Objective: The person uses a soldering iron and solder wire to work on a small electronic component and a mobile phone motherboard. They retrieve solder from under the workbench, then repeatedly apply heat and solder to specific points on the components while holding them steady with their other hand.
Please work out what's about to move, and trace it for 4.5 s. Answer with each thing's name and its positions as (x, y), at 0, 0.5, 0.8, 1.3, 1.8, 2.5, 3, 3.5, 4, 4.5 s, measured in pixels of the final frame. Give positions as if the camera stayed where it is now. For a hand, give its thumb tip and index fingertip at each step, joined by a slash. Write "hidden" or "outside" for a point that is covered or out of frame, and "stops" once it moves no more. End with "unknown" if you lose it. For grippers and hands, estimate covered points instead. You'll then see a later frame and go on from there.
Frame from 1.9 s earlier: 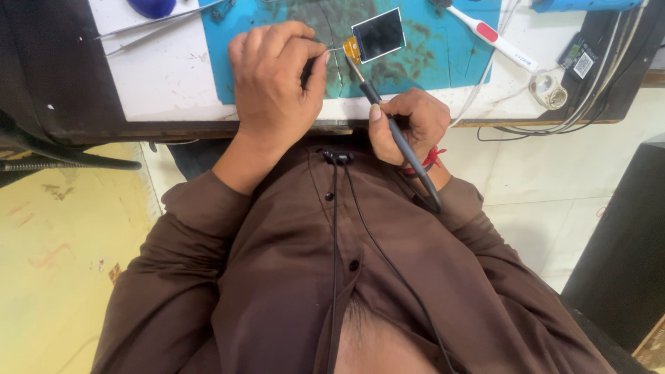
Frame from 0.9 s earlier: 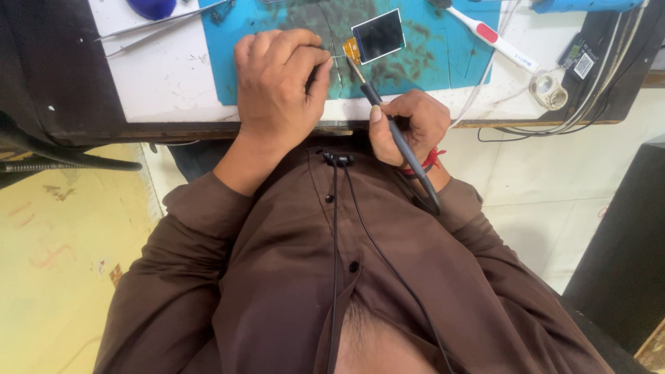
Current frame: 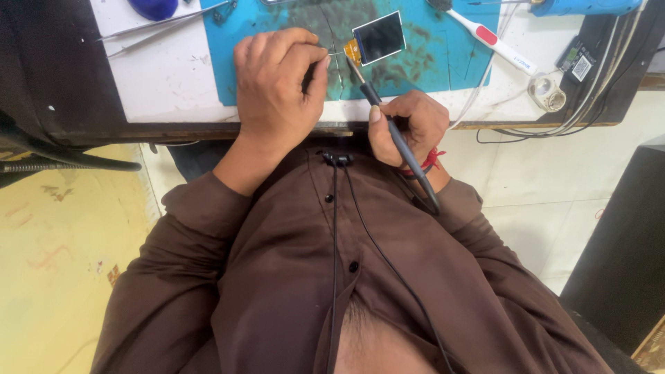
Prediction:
grey soldering iron: (390, 124) (387, 122) (387, 121) (409, 101) (460, 90) (455, 93) (448, 92) (411, 106) (379, 117) (378, 108)
small LCD screen with orange flex cable: (377, 39) (377, 39) (377, 39) (377, 39) (384, 45) (315, 60) (294, 75) (295, 71) (293, 61) (295, 58)
thin piece of solder wire: (332, 54) (333, 52) (333, 53) (258, 30) (239, 61) hidden hidden hidden hidden hidden
left hand: (323, 60)/(320, 58) (324, 59)/(319, 57) (324, 59)/(320, 57) (255, 52)/(255, 35) (384, 70)/(364, 31) (326, 51)/(314, 26) (282, 101)/(242, 55) (304, 97)/(304, 84) (296, 90)/(305, 78) (293, 91)/(306, 73)
right hand: (378, 107)/(389, 109) (375, 104)/(385, 108) (375, 104)/(386, 107) (392, 91)/(395, 74) (452, 89)/(459, 64) (447, 97)/(450, 74) (437, 114)/(467, 64) (400, 104)/(408, 86) (361, 108)/(372, 102) (363, 100)/(372, 95)

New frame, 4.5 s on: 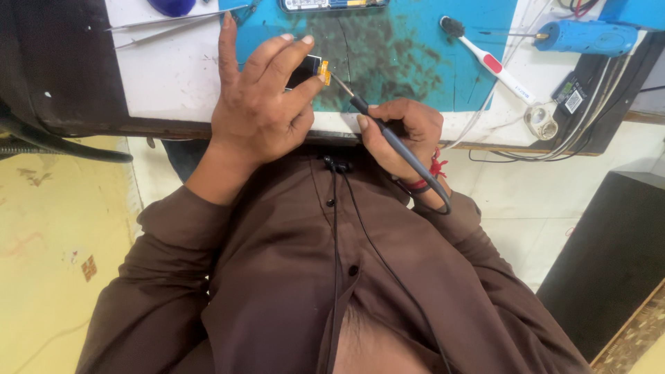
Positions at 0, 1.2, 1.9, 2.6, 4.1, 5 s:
grey soldering iron: (380, 125) (381, 123) (381, 130) (382, 130) (418, 105) (396, 27)
small LCD screen with orange flex cable: (303, 71) (305, 69) (305, 70) (305, 71) (313, 78) (285, 43)
left hand: (298, 102)/(312, 85) (300, 99)/(314, 86) (302, 100)/(314, 85) (303, 100)/(313, 87) (316, 67)/(318, 57) (300, 59)/(278, 44)
right hand: (367, 115)/(376, 111) (367, 116)/(375, 110) (367, 121)/(375, 119) (367, 122)/(375, 119) (396, 93)/(407, 69) (354, 35)/outside

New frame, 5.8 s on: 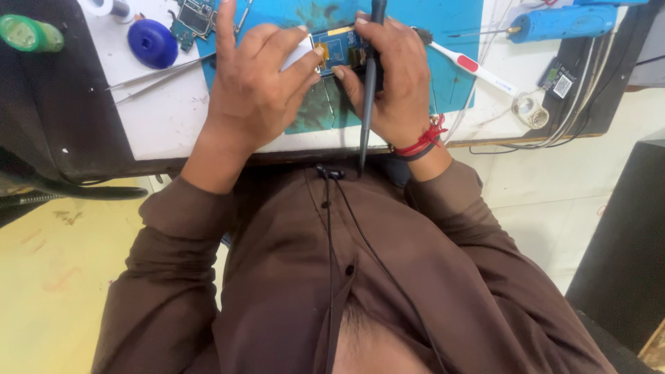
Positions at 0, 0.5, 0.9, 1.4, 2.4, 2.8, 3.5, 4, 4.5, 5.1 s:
right hand: (337, 67)/(362, 24) (337, 65)/(361, 24) (337, 67)/(362, 24) (337, 64)/(362, 22) (339, 66)/(363, 23) (338, 65)/(361, 21) (338, 65)/(360, 21) (337, 65)/(359, 21) (337, 65)/(359, 21) (358, 57)/(377, 11)

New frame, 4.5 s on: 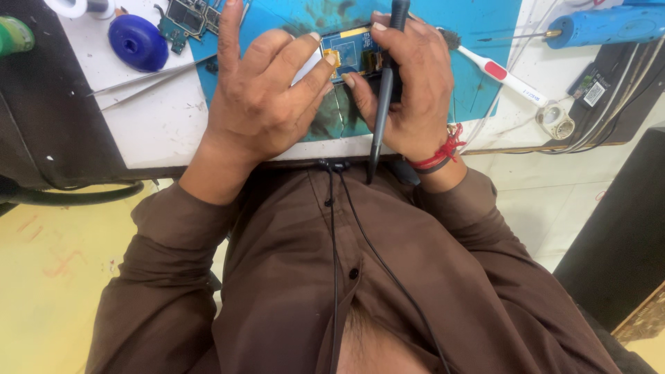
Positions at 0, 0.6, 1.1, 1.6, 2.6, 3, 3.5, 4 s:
grey soldering iron: (390, 60) (402, 64) (403, 114) (386, 118) (378, 117) stops
right hand: (348, 74)/(377, 29) (372, 67)/(398, 17) (390, 101)/(399, 81) (367, 106)/(377, 93) (361, 108)/(366, 98) stops

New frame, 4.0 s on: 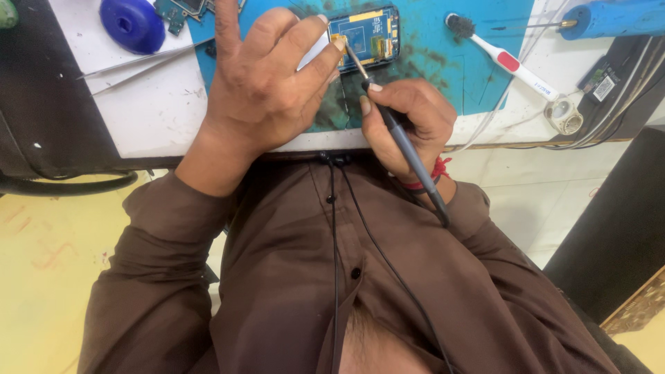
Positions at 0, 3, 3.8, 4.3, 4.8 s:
grey soldering iron: (386, 112) hidden (374, 94) (373, 93) (388, 87)
opened phone with blue motherboard: (344, 44) (330, 48) stops
left hand: (311, 73)/(324, 50) (319, 76)/(298, 47) (320, 78)/(297, 55) stops

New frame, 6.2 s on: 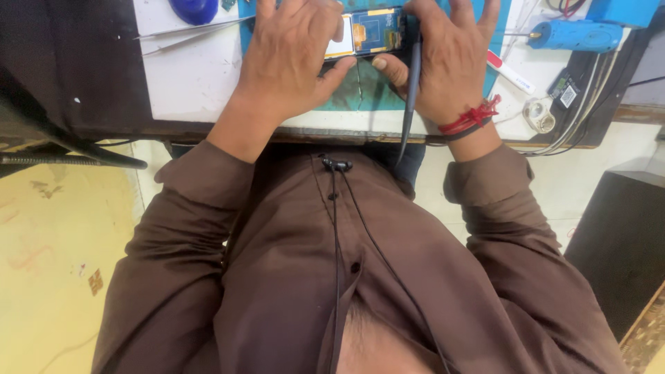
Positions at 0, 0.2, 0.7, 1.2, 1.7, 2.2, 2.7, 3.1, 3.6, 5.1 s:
grey soldering iron: (416, 54) (429, 46) (439, 79) (401, 104) stops
left hand: (345, 58)/(328, 31) (344, 59)/(329, 32) (336, 67)/(340, 30) (339, 73)/(345, 49) (340, 71)/(345, 50) (341, 69)/(346, 50) (341, 69)/(346, 51) (342, 67)/(346, 49) stops
right hand: (377, 66)/(412, 13) (387, 56)/(424, 10) (427, 70)/(439, 44) (382, 87)/(394, 82) (380, 87)/(391, 82) (382, 89)/(392, 85) (382, 87)/(393, 83) (382, 89)/(392, 83) (381, 87)/(391, 81) (380, 84)/(391, 77)

